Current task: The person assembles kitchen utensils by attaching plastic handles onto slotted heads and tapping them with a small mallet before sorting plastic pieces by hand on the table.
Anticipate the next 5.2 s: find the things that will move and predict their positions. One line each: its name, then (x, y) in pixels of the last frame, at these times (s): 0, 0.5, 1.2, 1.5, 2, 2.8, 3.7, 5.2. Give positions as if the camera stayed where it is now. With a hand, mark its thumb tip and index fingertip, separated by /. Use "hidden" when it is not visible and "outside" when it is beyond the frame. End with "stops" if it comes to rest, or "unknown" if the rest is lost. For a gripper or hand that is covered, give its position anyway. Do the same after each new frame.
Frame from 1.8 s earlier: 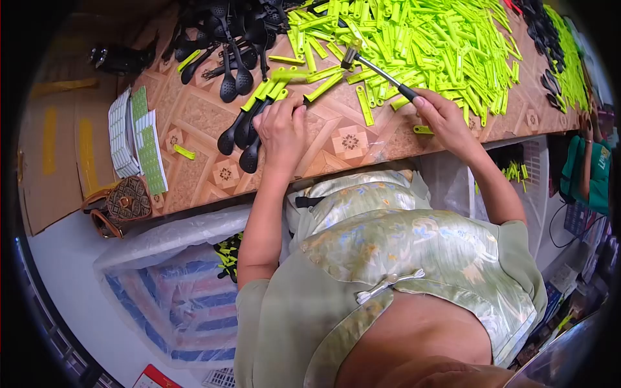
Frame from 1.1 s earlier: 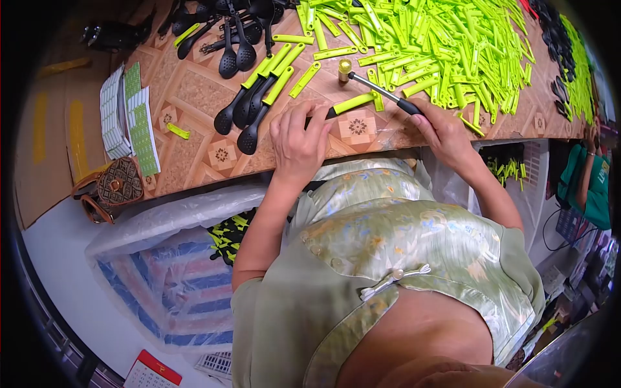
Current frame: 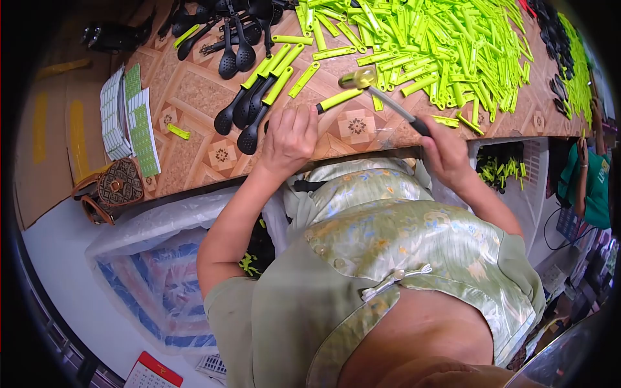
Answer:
small metal mallet with black grip: (393, 105) (423, 30) (420, 25) stops
black slotted fork with green handle: (319, 108) (295, 102) (307, 93) (306, 95) (308, 105) stops
left hand: (309, 124)/(311, 108) (286, 115)/(288, 103) (285, 113)/(292, 94) (294, 110)/(295, 93) unknown
right hand: (417, 137)/(416, 116) (450, 64)/(452, 46) outside outside (478, 138)/(417, 127) unknown

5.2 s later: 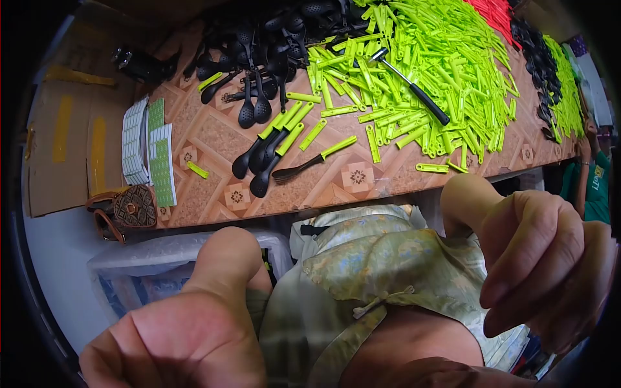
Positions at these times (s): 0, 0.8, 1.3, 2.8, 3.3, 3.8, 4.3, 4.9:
black slotted fork with green handle: (316, 159) (316, 159) (316, 159) (333, 128) (330, 107) (334, 109) (339, 121) (342, 119)

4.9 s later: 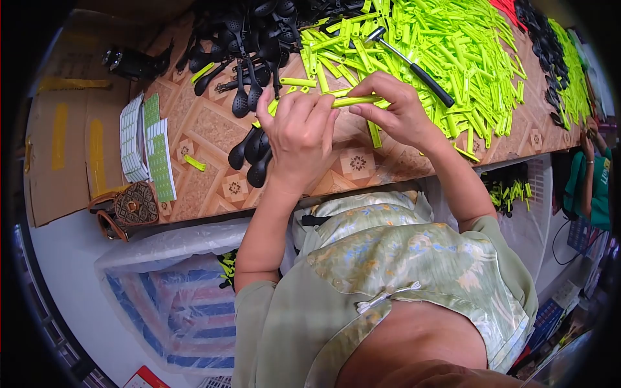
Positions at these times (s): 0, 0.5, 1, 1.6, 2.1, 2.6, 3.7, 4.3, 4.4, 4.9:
black slotted fork with green handle: (336, 103) (326, 144) (293, 133) hidden hidden hidden hidden hidden hidden hidden
bunch of black spoons with green handles: (257, 145) (257, 145) (258, 128) (275, 125) (260, 101) (280, 100) (249, 278) hidden hidden hidden
small green handle insert: hidden hidden hidden hidden (350, 66) (339, 64) (335, 96) (333, 54) (320, 62) (351, 75)
left hand: (332, 113)/(332, 97) (329, 154)/(323, 141) (280, 138)/(256, 109) (285, 135)/(274, 116) (290, 97)/(296, 87) (309, 106)/(315, 98) (243, 275)/(248, 276) (145, 258)/(136, 264) (162, 197)/(155, 189) (277, 90)/(284, 79)
right hand: (354, 109)/(356, 95) (344, 136)/(340, 123) (319, 120)/(312, 111) (345, 95)/(340, 86) (326, 73)/(323, 78) (326, 69)/(322, 72) (338, 99)/(341, 88) (317, 66)/(315, 64) (308, 75)/(308, 75) (343, 90)/(338, 88)

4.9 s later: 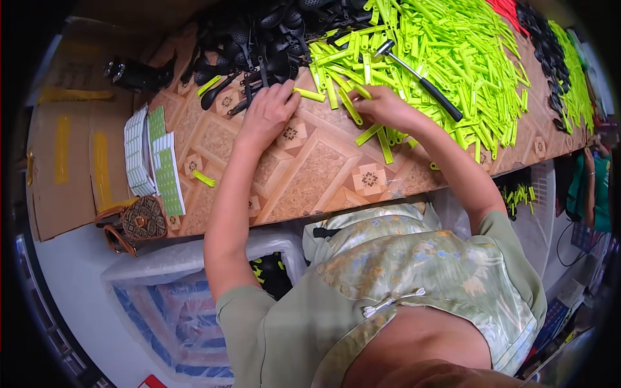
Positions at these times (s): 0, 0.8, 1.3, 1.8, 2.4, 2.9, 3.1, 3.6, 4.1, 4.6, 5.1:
black perforated spoon head: hidden (301, 120) (312, 124) (325, 127) (333, 133) (336, 136) (338, 135) (332, 136) (332, 137) (326, 141) (319, 143)
small green handle insert: (362, 91) (349, 50) (364, 63) (383, 68) (379, 81) (431, 45) (433, 46) (411, 27) (362, 48) (423, 14) (461, 1)
pile of lime green plastic handles: (446, 68) (446, 68) (446, 68) (446, 68) (446, 68) (446, 68) (446, 68) (443, 61) (447, 56) (435, 60) (427, 57)
left hand: (288, 106)/(295, 95) (295, 84)/(300, 75) (313, 97)/(310, 87) (330, 97)/(329, 87) (333, 104)/(337, 94) (337, 110)/(339, 97) (339, 108)/(341, 95) (334, 110)/(336, 98) (334, 112)/(337, 99) (327, 114)/(329, 102) (318, 117)/(319, 107)
right hand: (355, 106)/(348, 104) (353, 54)/(347, 45) (355, 74)/(346, 65) (369, 86)/(358, 87) (376, 86)/(371, 79) (420, 57)/(418, 45) (422, 56)/(418, 49) (402, 28)/(403, 24) (360, 54)/(362, 46) (418, 17)/(420, 12) outside

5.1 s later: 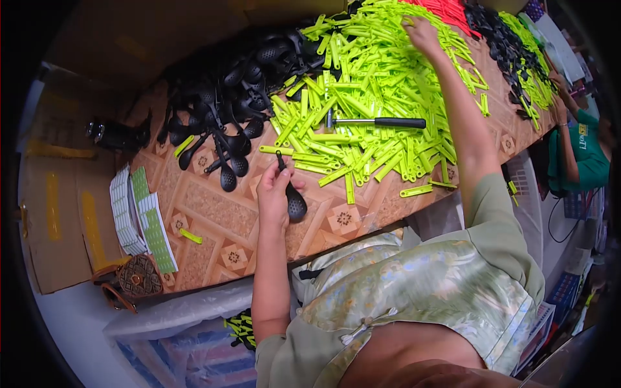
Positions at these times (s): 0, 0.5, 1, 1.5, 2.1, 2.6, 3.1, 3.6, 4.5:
black perforated spoon head: (291, 193) (308, 177) (308, 178) (307, 178) (300, 176) (292, 181) (290, 185) (292, 189) (297, 183)
small green handle insert: (408, 23) (356, 55) (389, 36) (339, 62) (351, 75) (342, 103) (337, 123) (315, 123) hidden
pile of lime green plastic handles: (383, 87) (388, 84) (382, 92) (384, 99) (382, 106) (379, 105) (375, 103) (371, 104) (377, 105)
left hand: (286, 169)/(287, 159) (298, 155)/(298, 148) (296, 156)/(296, 148) (294, 157)/(294, 149) (285, 155)/(284, 146) (282, 157)/(280, 148) (283, 158)/(279, 147) (286, 163)/(281, 151) (295, 156)/(292, 145)
right hand: (403, 21)/(404, 15) (348, 59)/(346, 58) (381, 34)/(384, 34) (322, 72)/(311, 72) (333, 86)/(325, 82) (346, 108)/(331, 100) (344, 122)/(340, 106) (317, 125)/(319, 112) (348, 101)/(349, 78)

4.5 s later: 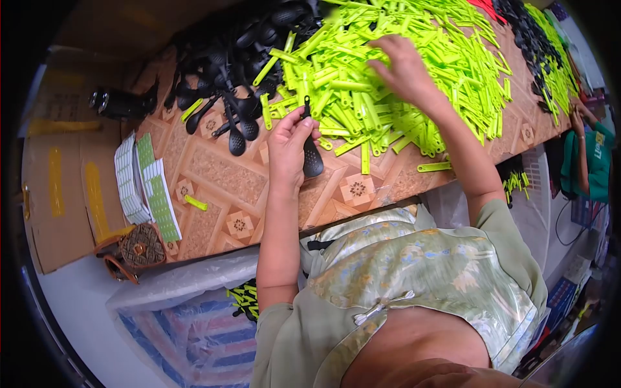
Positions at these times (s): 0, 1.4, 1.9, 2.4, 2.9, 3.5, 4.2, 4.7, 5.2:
small metal mallet with black grip: (407, 91) (407, 91) (462, 47) (468, 69) (333, 106) (257, 140) (254, 136) (253, 142) (253, 142)
black perforated spoon head: (310, 148) hidden hidden hidden (352, 111) (352, 111) (326, 139) (310, 157) (302, 153)
pile of lime green plastic handles: (400, 73) (427, 52) (419, 53) (428, 57) (443, 61) (424, 59) (436, 56) (426, 58) (425, 57)
left hand: (309, 120)/(307, 108) (407, 89)/(374, 46) (369, 153)/(367, 114) (374, 89)/(363, 60) (341, 85)/(323, 66) (338, 125)/(314, 101) (283, 150)/(265, 134) (317, 104)/(316, 91) (324, 78)/(323, 73)
right hand: (369, 66)/(371, 43) (451, 73)/(459, 47) (453, 50)/(446, 36) (466, 89)/(462, 72) (372, 129)/(381, 96) (449, 86)/(448, 76) (371, 109)/(355, 95) (380, 94)/(372, 86) (407, 56)/(403, 43)

